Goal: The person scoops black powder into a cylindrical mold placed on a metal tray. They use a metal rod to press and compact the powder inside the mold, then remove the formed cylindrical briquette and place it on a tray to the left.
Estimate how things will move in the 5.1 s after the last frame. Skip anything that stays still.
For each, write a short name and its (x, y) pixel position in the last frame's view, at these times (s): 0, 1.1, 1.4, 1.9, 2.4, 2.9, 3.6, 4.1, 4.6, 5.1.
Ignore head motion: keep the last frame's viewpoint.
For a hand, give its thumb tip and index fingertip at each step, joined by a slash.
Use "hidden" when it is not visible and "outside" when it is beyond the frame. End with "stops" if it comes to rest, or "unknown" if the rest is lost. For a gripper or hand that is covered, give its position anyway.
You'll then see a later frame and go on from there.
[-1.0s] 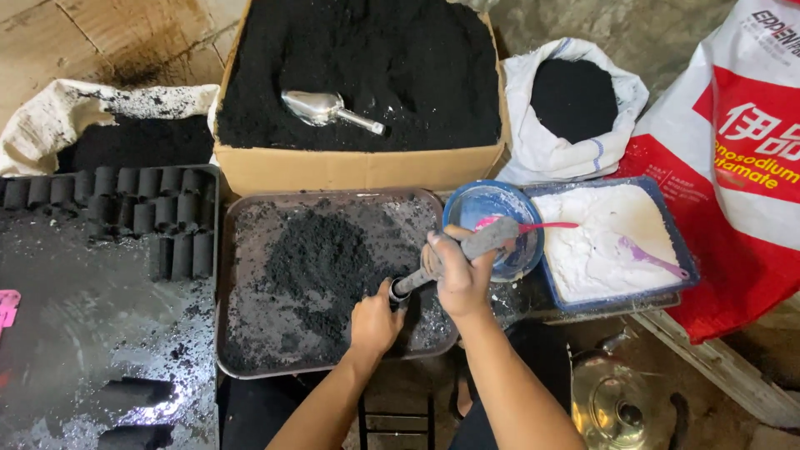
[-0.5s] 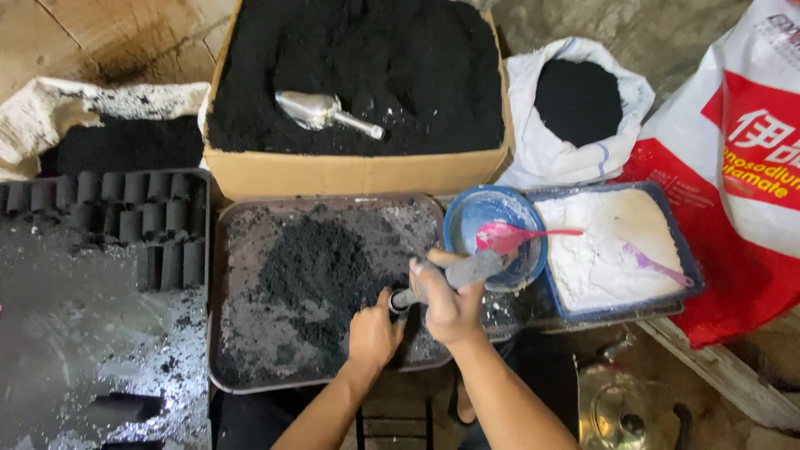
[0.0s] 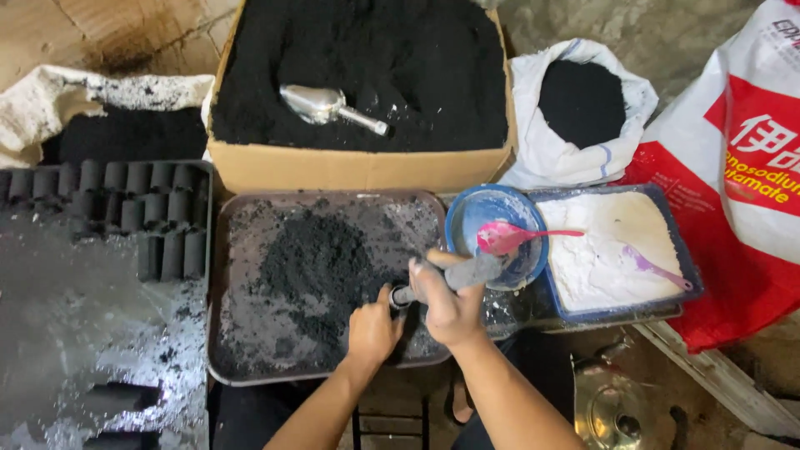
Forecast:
gray metal tamping rod: (450, 280) (442, 271) (446, 273) (452, 296) (444, 287) (412, 282) (439, 266) (430, 279) (475, 295) (457, 290)
right hand: (412, 263)/(427, 294) (410, 254)/(430, 294) (413, 262)/(440, 293) (416, 281)/(425, 301) (405, 280)/(430, 315) (377, 279)/(422, 307) (406, 264)/(426, 293) (392, 276)/(427, 299) (451, 275)/(450, 279) (425, 275)/(433, 298)

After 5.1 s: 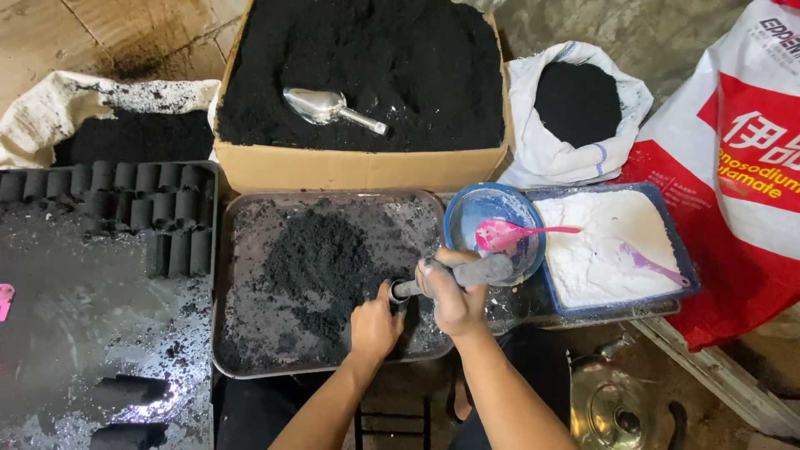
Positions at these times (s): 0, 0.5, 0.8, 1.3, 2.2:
gray metal tamping rod: (452, 278) (458, 270) (476, 275) (463, 267) (452, 272)
right hand: (422, 264)/(430, 285) (433, 260)/(440, 258) (459, 262)/(461, 255) (442, 244)/(435, 267) (425, 261)/(430, 258)

